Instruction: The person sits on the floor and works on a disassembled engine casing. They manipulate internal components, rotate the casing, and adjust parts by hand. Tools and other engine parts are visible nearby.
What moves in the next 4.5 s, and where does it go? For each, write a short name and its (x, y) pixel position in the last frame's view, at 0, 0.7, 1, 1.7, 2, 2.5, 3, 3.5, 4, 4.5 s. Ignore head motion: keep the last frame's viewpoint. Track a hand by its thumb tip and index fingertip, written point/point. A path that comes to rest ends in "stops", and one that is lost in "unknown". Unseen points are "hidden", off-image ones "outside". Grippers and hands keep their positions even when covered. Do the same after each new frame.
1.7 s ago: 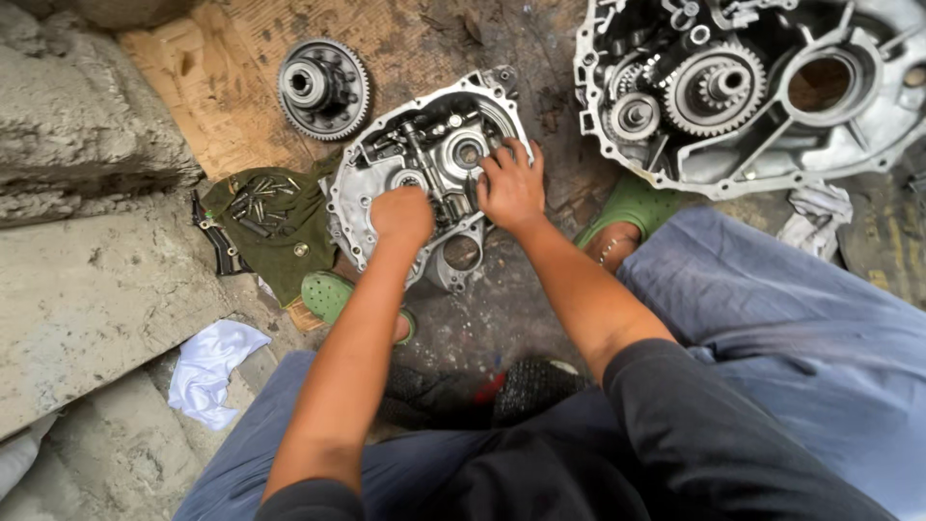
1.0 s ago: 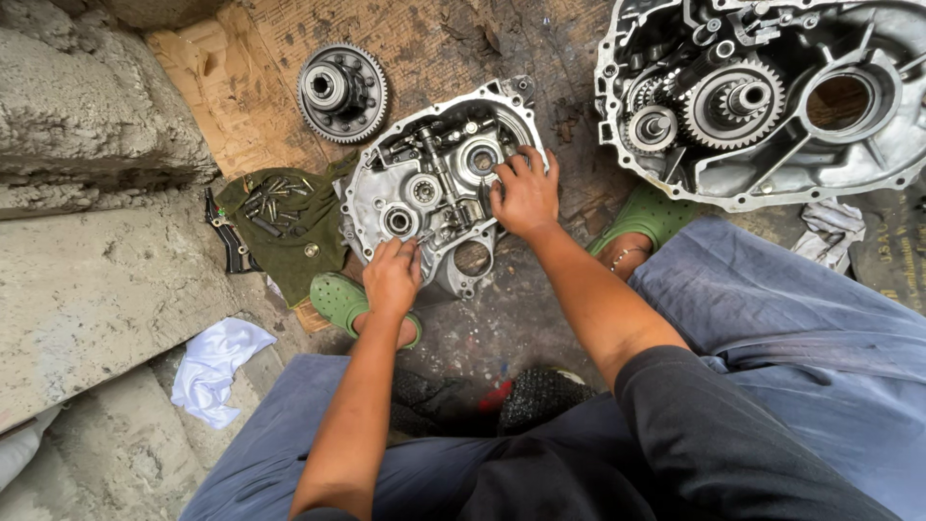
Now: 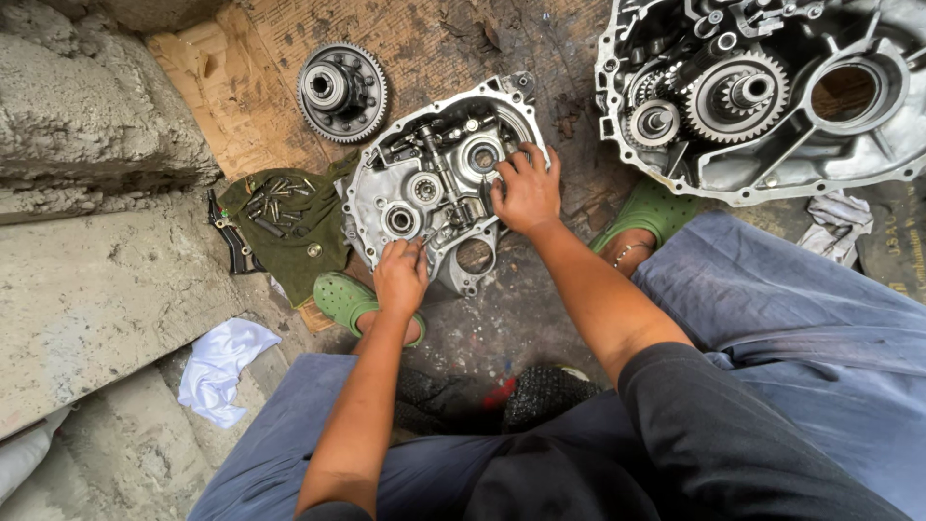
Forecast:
small steel wrench: (424, 242) (433, 238) (450, 221) (463, 215) (469, 213) (478, 209) (476, 194) (458, 201) hidden hidden
left hand: (424, 252)/(422, 240) (434, 261)/(434, 251) (457, 246)/(456, 244) (494, 210)/(491, 190) (504, 206)/(497, 200) (483, 217)/(479, 207) (430, 238)/(396, 230) (400, 239)/(356, 238) (391, 243)/(360, 245) (391, 245)/(360, 247)
right hand: (496, 182)/(498, 169) (496, 181)/(499, 170) (496, 183)/(499, 170) (494, 181)/(497, 168) (496, 181)/(497, 167) (498, 176)/(499, 169) (476, 219)/(479, 208) (464, 227)/(461, 218) (452, 243)/(455, 238) (443, 264)/(447, 259)

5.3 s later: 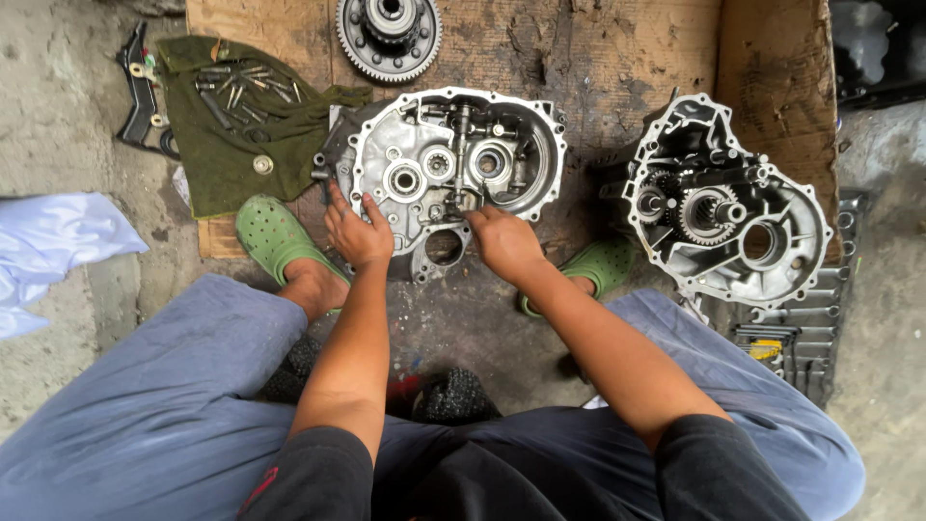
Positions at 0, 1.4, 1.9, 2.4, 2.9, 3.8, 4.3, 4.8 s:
small steel wrench: (482, 198) hidden hidden (477, 194) (483, 198) (440, 235) stops
right hand: (479, 233)/(469, 219) (473, 180)/(476, 179) (464, 207)/(464, 202) (475, 220)/(482, 215) (482, 223)/(490, 214) (447, 243)/(440, 245) (438, 234)/(438, 230) (452, 235)/(435, 242)

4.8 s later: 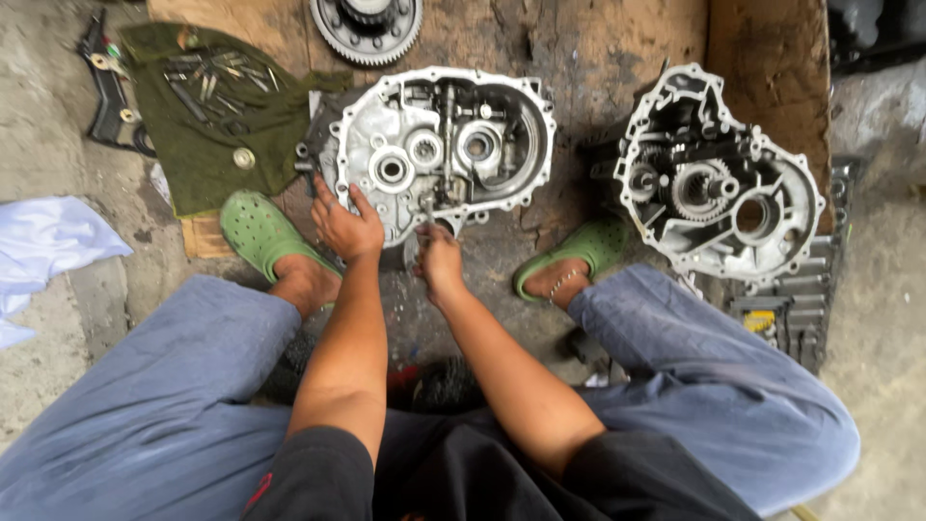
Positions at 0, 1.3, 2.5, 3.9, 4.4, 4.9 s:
small steel wrench: (430, 217) (456, 83) (424, 92) (428, 81) (544, 97) (554, 114)
left hand: (355, 186)/(314, 175) (356, 191)/(315, 180) (353, 187)/(312, 177) (353, 182)/(312, 171) (350, 165)/(300, 158) (429, 84)/(355, 44)
right hand: (441, 220)/(424, 228) (441, 96)/(451, 99) (438, 106)/(438, 98) (440, 95)/(443, 84) (526, 121)/(557, 91) (517, 137)/(568, 119)

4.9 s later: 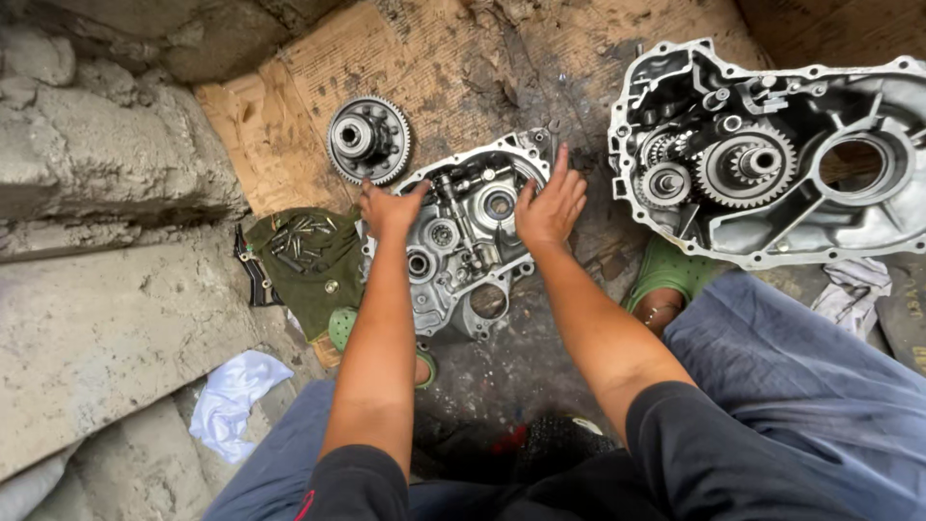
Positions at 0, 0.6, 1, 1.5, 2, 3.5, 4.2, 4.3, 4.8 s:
left hand: (431, 179)/(369, 179) (438, 177)/(366, 172) (441, 177)/(367, 168) (429, 181)/(389, 172) (434, 191)/(396, 202) (469, 269)/(382, 231) (469, 275)/(383, 231) stops

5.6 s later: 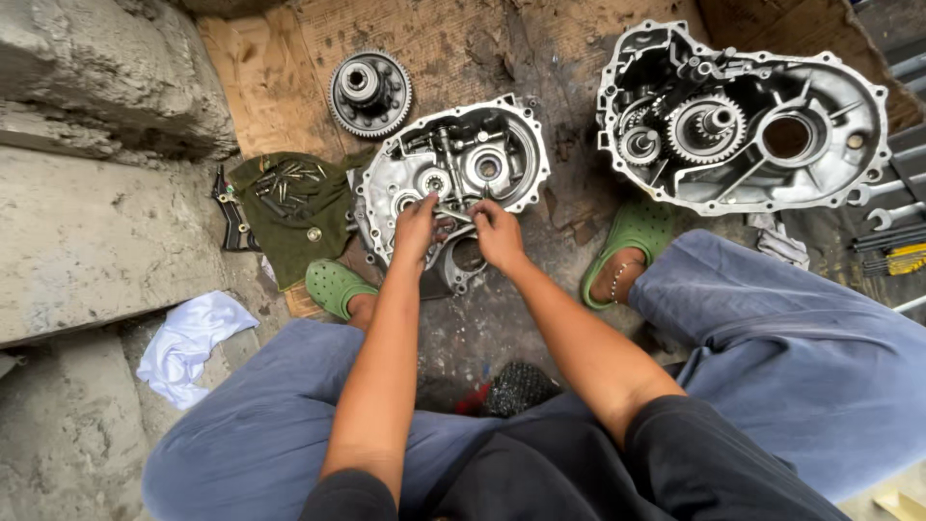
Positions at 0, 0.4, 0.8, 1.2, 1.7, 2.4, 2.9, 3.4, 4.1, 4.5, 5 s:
silver engine casing half with bearings and selector shaft: (451, 185) (451, 185) (451, 185) (455, 196) (458, 205) (454, 197) (450, 189) stops
small steel wrench: (454, 216) (440, 203) (388, 201) (370, 233) hidden hidden (411, 204) (434, 218) (428, 228) (425, 234) hidden
left hand: (434, 193)/(440, 199) (382, 153)/(409, 180) (399, 180)/(391, 192) (372, 213)/(345, 236) (380, 223)/(353, 245) (372, 212)/(340, 229) (387, 177)/(407, 197) (422, 190)/(434, 208) (440, 237)/(435, 238) (432, 234)/(428, 233) (440, 236)/(438, 239)
right hand: (474, 210)/(470, 206) (524, 167)/(533, 155) (571, 120)/(563, 121) (571, 105)/(524, 125) (551, 112)/(540, 139) (542, 109)/(543, 118) (549, 143)/(554, 151) (547, 146)/(551, 155) stops

